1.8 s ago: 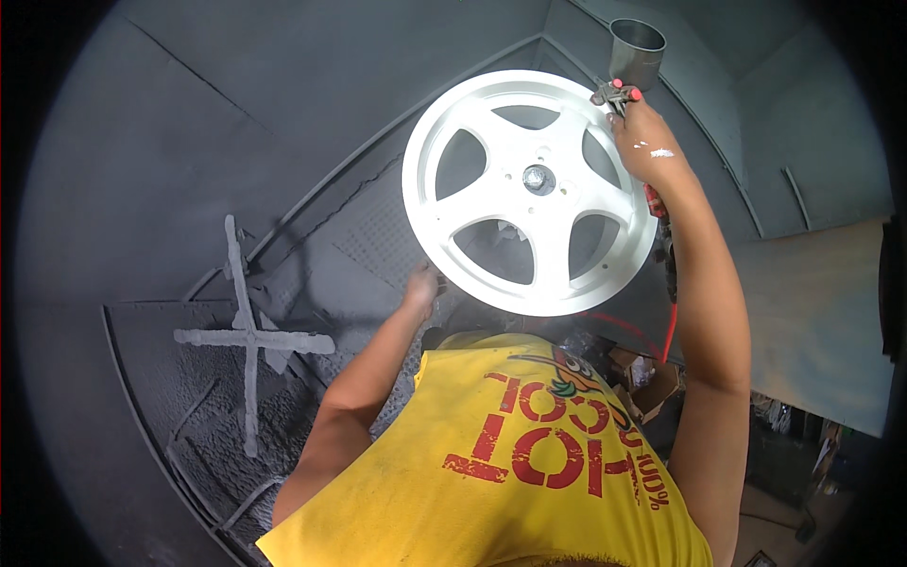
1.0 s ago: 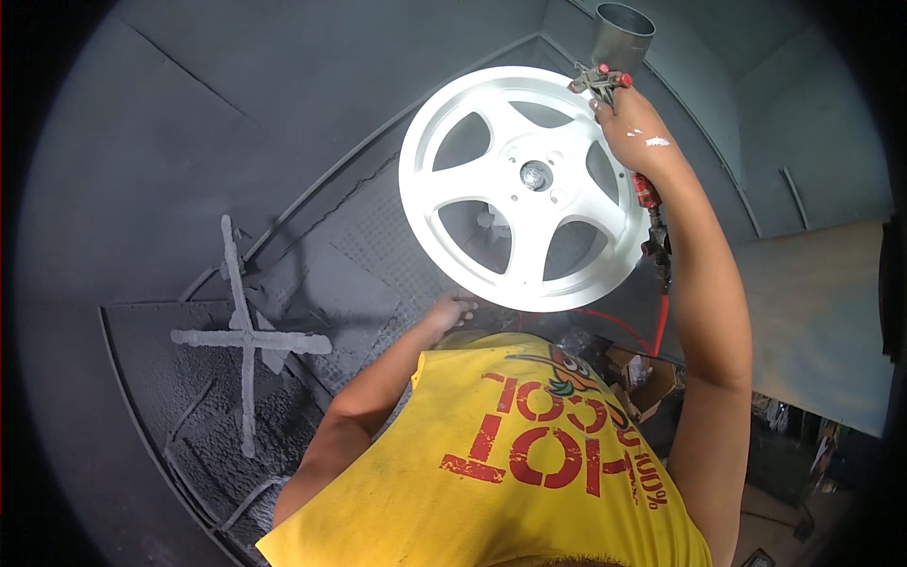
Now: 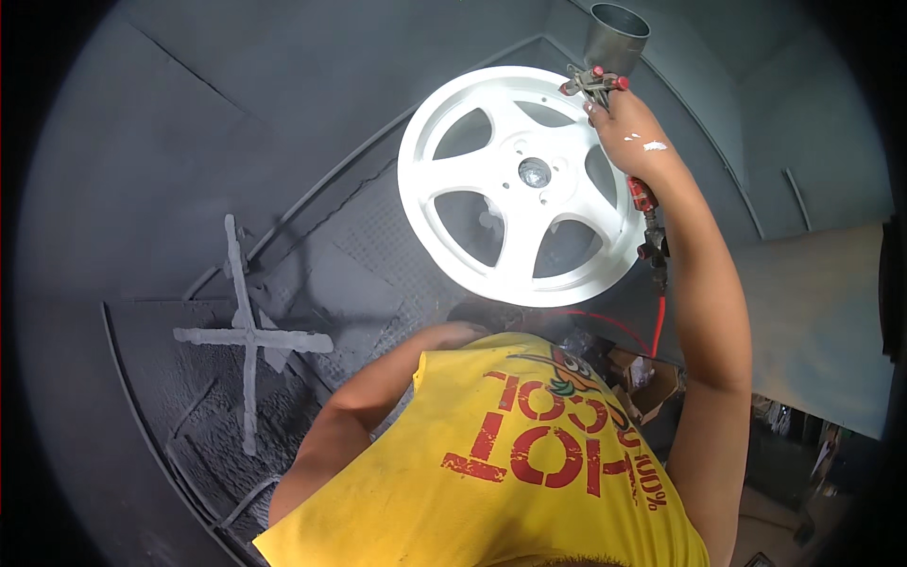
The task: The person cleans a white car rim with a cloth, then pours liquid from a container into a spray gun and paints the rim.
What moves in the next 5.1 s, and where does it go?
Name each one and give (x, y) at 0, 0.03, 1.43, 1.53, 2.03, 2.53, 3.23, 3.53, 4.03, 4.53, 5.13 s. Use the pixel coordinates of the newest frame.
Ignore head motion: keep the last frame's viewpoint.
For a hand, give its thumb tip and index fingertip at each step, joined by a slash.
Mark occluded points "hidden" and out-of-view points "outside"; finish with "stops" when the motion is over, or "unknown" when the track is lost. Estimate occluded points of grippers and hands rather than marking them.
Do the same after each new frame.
white five-spoke car rim: (531, 176) (531, 176) (509, 173) (513, 174) (528, 172) (525, 177) (529, 181) (524, 178) (524, 181) (489, 168) (492, 164)
metal spray gun with paint cup: (597, 79) (597, 81) (706, 267) (705, 281) (658, 325) (556, 246) (712, 205) (717, 237) (723, 212) (712, 220) (648, 327)
left hand: (488, 334)/(491, 336) (490, 340)/(493, 342) (446, 272)/(449, 268) (491, 296)/(497, 294) (545, 343)/(544, 344) (501, 301)/(507, 296) (497, 294)/(501, 290) (418, 232)/(422, 241) (384, 188)/(399, 190) (443, 349)/(448, 356) (480, 294)/(505, 301)
right hand: (593, 106)/(607, 115) (592, 106)/(606, 114) (702, 297)/(698, 275) (700, 307)/(696, 284) (660, 356)/(654, 330) (567, 282)/(559, 246) (695, 229)/(692, 213) (705, 257)/(702, 265) (708, 231)/(707, 231) (698, 239)/(687, 235) (642, 346)/(643, 326)

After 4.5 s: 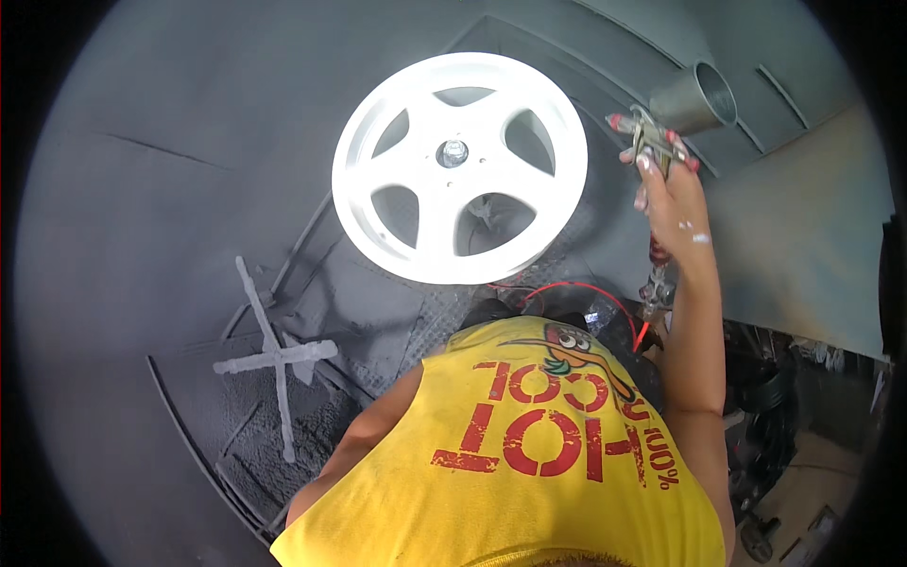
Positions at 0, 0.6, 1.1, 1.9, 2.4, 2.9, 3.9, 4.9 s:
white five-spoke car rim: (453, 156) (434, 154) (423, 165) (431, 176) (434, 180) (450, 174) (464, 180) (477, 178)
metal spray gun with paint cup: (653, 133) (622, 277) (641, 267) (657, 261) (617, 305) (573, 334) (532, 330) (535, 133)
left hand: (450, 341)/(459, 346) (457, 280)/(490, 281) (334, 223)/(355, 205) (361, 232)/(372, 220) (473, 310)/(484, 317) (493, 336)/(492, 327) (474, 314)/(477, 298) (386, 245)/(391, 238)
right hand: (640, 161)/(632, 161) (619, 300)/(617, 276) (633, 290)/(629, 279) (639, 279)/(637, 273) (606, 327)/(608, 315) (573, 363)/(569, 350) (535, 360)/(527, 338) (539, 164)/(541, 136)

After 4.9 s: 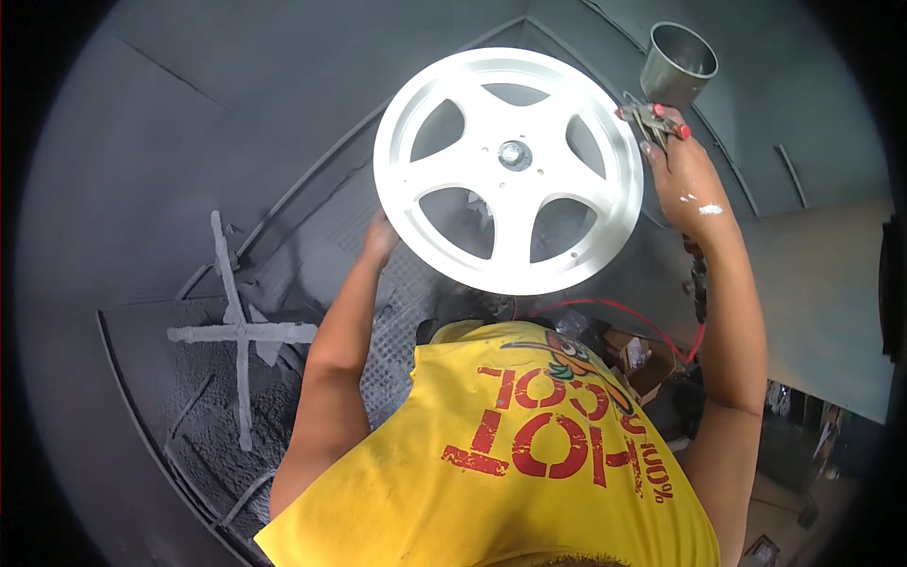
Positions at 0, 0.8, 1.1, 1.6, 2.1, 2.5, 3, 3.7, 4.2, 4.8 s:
white five-spoke car rim: (513, 159) (502, 155) (502, 154) (501, 156) (493, 157) stops
metal spray gun with paint cup: (656, 118) (647, 248) (682, 213) (683, 204) (683, 180) (666, 168) (674, 177) (680, 190) (673, 207) (637, 283)
left hand: (400, 212)/(404, 205) (484, 296)/(488, 294) (461, 278)/(463, 269) (466, 278)/(469, 270) (488, 299)/(499, 285) (446, 287)/(454, 280) (390, 248)/(400, 244) (363, 224)/(385, 215) (431, 277)/(434, 270) (413, 240)/(414, 234)
right hand: (655, 145)/(657, 122) (652, 294)/(643, 272) (677, 257)/(676, 233) (671, 240)/(669, 222) (675, 206)/(679, 191) (661, 199)/(660, 219) (666, 208)/(666, 212) (673, 216)/(672, 208) (666, 238)/(663, 224) (638, 311)/(633, 285)

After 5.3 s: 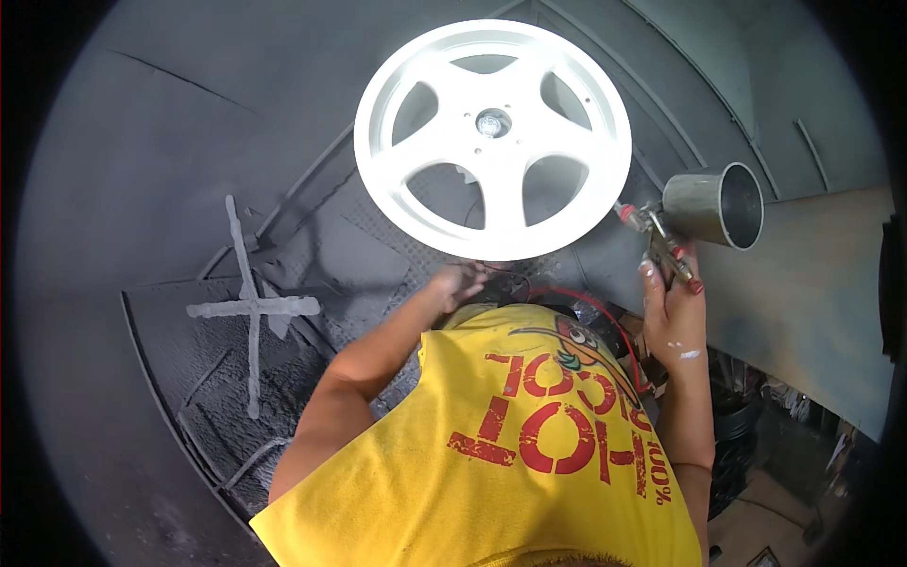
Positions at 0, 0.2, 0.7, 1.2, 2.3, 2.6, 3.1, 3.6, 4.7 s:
metal spray gun with paint cup: (663, 234) (641, 252) (651, 249) (675, 228) (518, 206) (569, 74) (706, 171) (708, 155) (683, 276)
left hand: (473, 274)/(480, 264) (412, 222)/(422, 217) (484, 266)/(490, 266) (486, 265)/(491, 264) (485, 262)/(492, 257) (480, 255)/(486, 253) (454, 243)/(459, 249) (397, 148)/(399, 145) (520, 317)/(521, 317)
right hand: (647, 267)/(651, 245) (636, 288)/(636, 259) (643, 285)/(642, 264) (652, 271)/(653, 255) (515, 250)/(504, 219) (561, 105)/(568, 78) (693, 200)/(700, 179) (698, 179)/(704, 162) (675, 305)/(680, 281)

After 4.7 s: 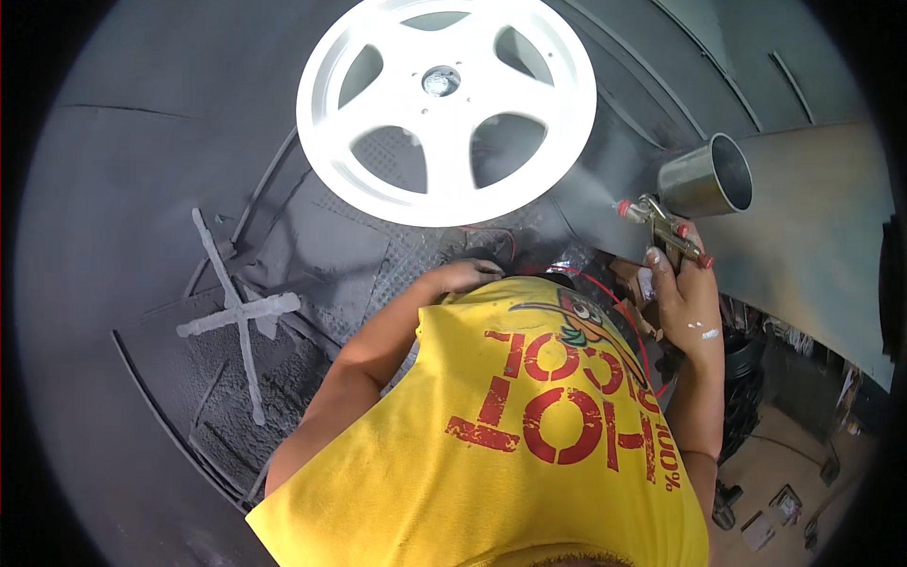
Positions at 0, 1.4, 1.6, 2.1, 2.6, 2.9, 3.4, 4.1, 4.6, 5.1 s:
white five-spoke car rim: (442, 86) (461, 80) (453, 81) stops
metal spray gun with paint cup: (663, 221) (487, 145) (457, 38) (645, 22) (654, 240) (621, 241) (644, 79) outside (657, 109) (605, 199)
left hand: (501, 278)/(503, 278) (454, 234)/(459, 218) (451, 235)/(455, 214) (462, 207)/(481, 211) (475, 249)/(483, 244) (432, 276)/(439, 295) (445, 266)/(444, 273) (361, 163)/(364, 161) (436, 227)/(449, 226) (471, 250)/(474, 248)
right hand: (659, 253)/(661, 226) (513, 194)/(494, 168) (469, 85)/(481, 85) (632, 49)/(645, 33) (636, 252)/(642, 234) (605, 259)/(611, 241) (633, 114)/(625, 88) (428, 24)/(465, 31) (655, 145)/(662, 119) (614, 246)/(600, 203)

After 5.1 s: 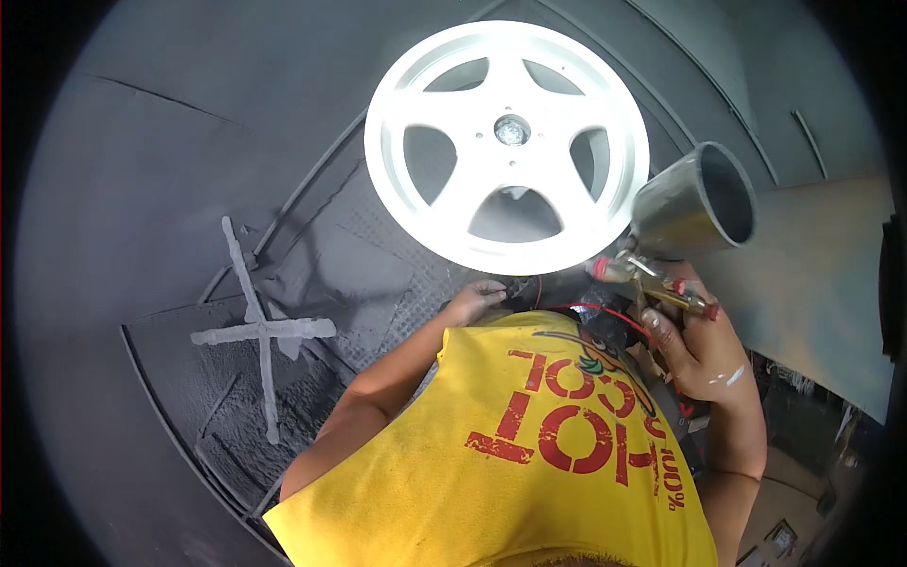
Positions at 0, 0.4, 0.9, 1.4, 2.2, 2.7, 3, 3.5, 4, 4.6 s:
metal spray gun with paint cup: (653, 274) (693, 255) (691, 268) (632, 289) (560, 257) (679, 128) (682, 275) (621, 321) (613, 287) (484, 397)
left hand: (505, 293)/(507, 290) (491, 281)/(492, 279) (500, 274)/(499, 268) (498, 273)/(500, 270) (501, 279)/(504, 270) (507, 278)/(511, 274) (469, 304)/(464, 297) (457, 409)/(447, 405) (478, 442)/(469, 437) (488, 497)/(494, 485)
right hand: (657, 312)/(649, 276) (686, 295)/(687, 265) (685, 308)/(687, 271) (633, 326)/(626, 294) (562, 299)/(551, 253) (666, 157)/(673, 130) (662, 288)/(672, 270) (595, 344)/(608, 318) (596, 317)/(604, 289) (493, 425)/(485, 402)

